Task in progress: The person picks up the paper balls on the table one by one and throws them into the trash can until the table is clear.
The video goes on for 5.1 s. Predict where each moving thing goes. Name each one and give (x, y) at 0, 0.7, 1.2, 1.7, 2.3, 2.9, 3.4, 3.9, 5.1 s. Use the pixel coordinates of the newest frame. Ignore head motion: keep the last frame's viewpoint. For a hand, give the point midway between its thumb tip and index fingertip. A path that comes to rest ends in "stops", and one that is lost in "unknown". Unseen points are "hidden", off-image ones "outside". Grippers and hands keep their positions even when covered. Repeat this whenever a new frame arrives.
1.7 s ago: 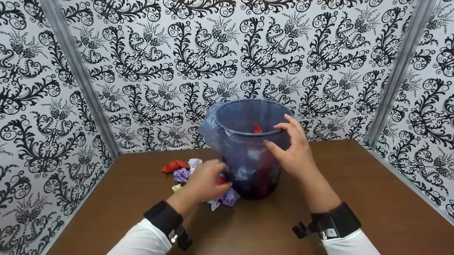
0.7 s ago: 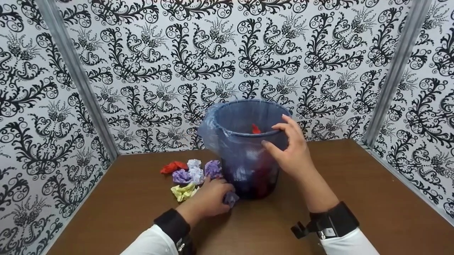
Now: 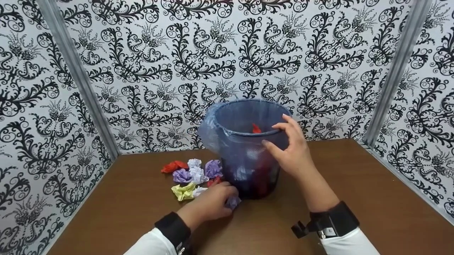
light purple paper ball: (233, 202) (232, 193) (227, 164) (234, 127) (237, 108) (238, 111) hidden hidden hidden
left hand: (234, 206) (236, 197) (234, 168) (239, 130) (242, 110) (242, 115) (242, 112) (208, 123) (190, 193)

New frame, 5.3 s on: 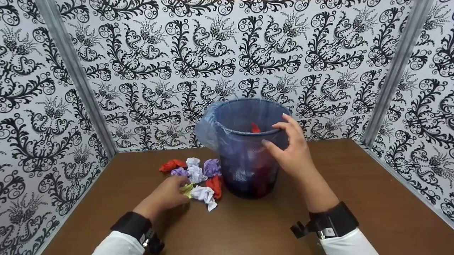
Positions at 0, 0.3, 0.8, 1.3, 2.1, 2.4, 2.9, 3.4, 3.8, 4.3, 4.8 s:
yellow paper ball: (187, 190) (186, 191) (185, 194) (181, 181) (210, 123) (229, 111) (239, 110) (240, 116) (234, 128) stops
left hand: (189, 194) (186, 195) (182, 195) (178, 184) (206, 128) (224, 114) (235, 112) (237, 115) (237, 114) (214, 146) (209, 181)

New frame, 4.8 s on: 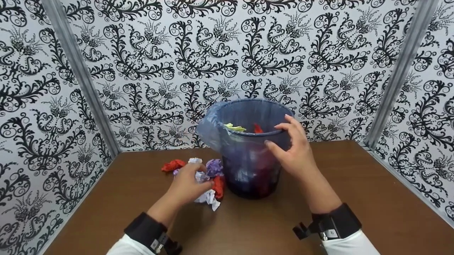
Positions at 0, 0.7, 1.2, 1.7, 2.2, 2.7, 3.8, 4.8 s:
white paper ball: (209, 198) (212, 198) (212, 198) (209, 196) (203, 180) (202, 165) (238, 99) hidden
left hand: (211, 181) (213, 195) (212, 198) (209, 195) (203, 180) (201, 162) (230, 102) (220, 102)

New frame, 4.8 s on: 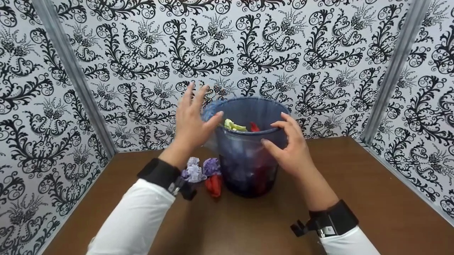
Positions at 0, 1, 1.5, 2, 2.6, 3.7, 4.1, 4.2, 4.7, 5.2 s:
red paper ball: (214, 186) (214, 186) (216, 184) (215, 184) (203, 171) (203, 107) (227, 104) (230, 104) (238, 108) (237, 113)
left hand: (216, 101) (215, 166) (219, 185) (218, 189) (209, 174) (213, 109) (235, 107) (238, 107) (245, 110) (246, 111)

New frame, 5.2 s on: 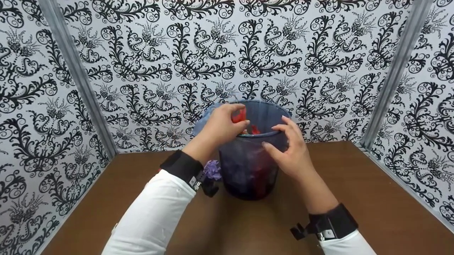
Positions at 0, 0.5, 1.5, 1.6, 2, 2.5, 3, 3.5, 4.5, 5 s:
elongated red paper ball: (177, 166) (177, 166) (177, 166) (177, 166) (181, 165) (182, 168) (172, 164) (176, 143) (224, 98) (249, 110)
left hand: (248, 114) (205, 110) (178, 157) (179, 158) (184, 164) (179, 165) (175, 168) (181, 150) (229, 106) (244, 119)

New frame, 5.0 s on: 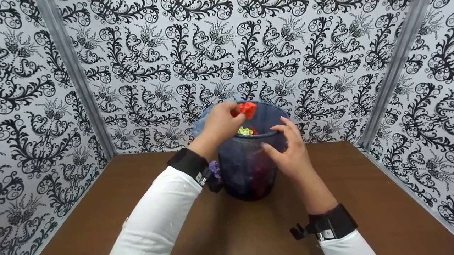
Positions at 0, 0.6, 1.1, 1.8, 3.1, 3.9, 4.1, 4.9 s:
left hand: (243, 119) (247, 125) (249, 124) (248, 118) (242, 110) (185, 144) (182, 163) (179, 187)

